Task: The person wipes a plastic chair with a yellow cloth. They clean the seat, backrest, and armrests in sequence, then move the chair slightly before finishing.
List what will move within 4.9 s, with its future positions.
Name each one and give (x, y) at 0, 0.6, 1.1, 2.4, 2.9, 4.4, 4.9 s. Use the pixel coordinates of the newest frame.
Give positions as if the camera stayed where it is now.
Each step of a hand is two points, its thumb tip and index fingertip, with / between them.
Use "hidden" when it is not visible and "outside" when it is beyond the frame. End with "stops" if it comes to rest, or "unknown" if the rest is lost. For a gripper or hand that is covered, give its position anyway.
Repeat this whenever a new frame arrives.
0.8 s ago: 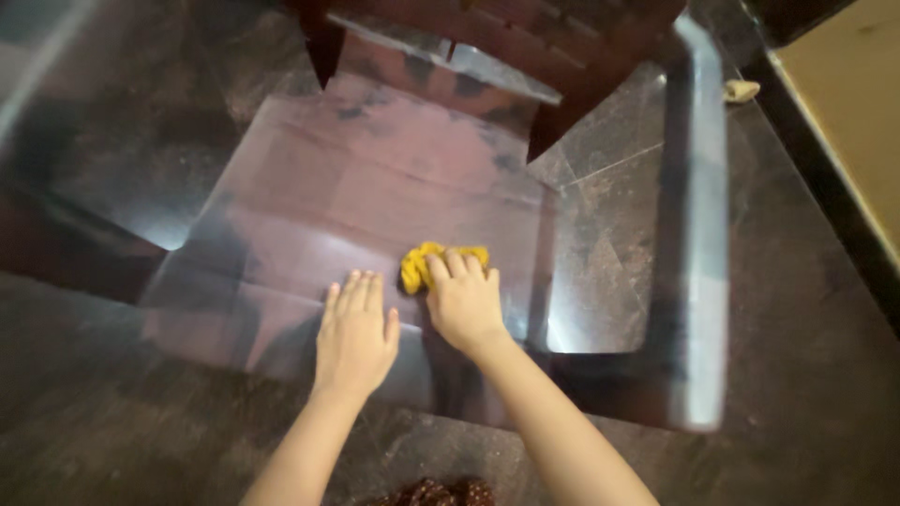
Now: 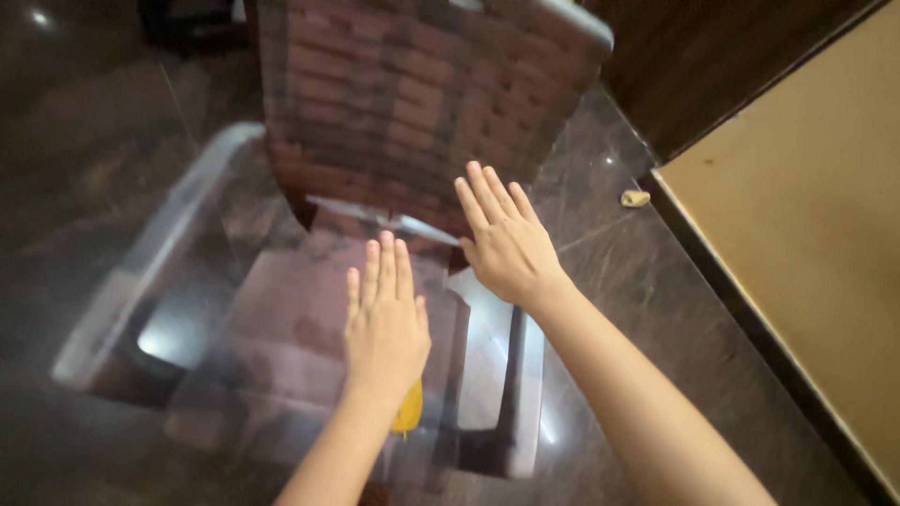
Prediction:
brown plastic armchair: (359, 267) (346, 271) (321, 258) (356, 237) (377, 242) (319, 304) (231, 423)
left hand: (421, 299)/(396, 238) (376, 160)/(340, 93) (496, 129)/(438, 69) (570, 197)/(545, 144) (569, 209)/(551, 156) (429, 476)/(429, 394) outside
right hand: (461, 243)/(462, 180) (431, 66)/(422, 3) (449, 32)/outside (516, 63)/(560, 43) (531, 78)/(576, 63) (469, 187)/(467, 127) (327, 386)/(343, 349)

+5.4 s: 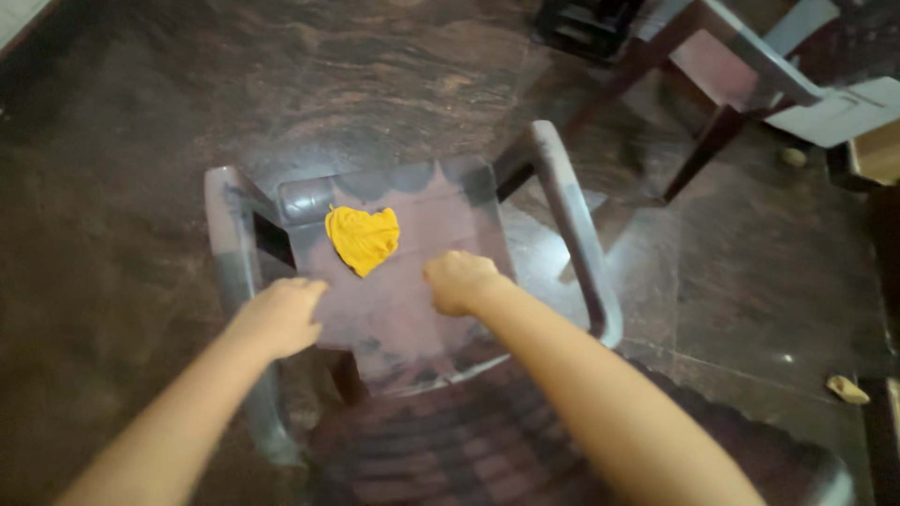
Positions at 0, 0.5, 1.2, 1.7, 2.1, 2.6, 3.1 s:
yellow cloth: (363, 238) (363, 238) (431, 332) (518, 391) (568, 358) (540, 451) (542, 474)
brown plastic armchair: (419, 351) (419, 351) (419, 351) (419, 351) (421, 352) (451, 361) (465, 378)
left hand: (315, 324)/(319, 290) (347, 276)/(351, 243) (374, 319)/(373, 281) (447, 421)/(431, 398) outside/(510, 465) outside outside
right hand: (443, 295)/(437, 285) (404, 265)/(392, 227) (413, 301)/(412, 286) (548, 438)/(554, 420) (592, 409)/(578, 381) outside/(560, 489) outside

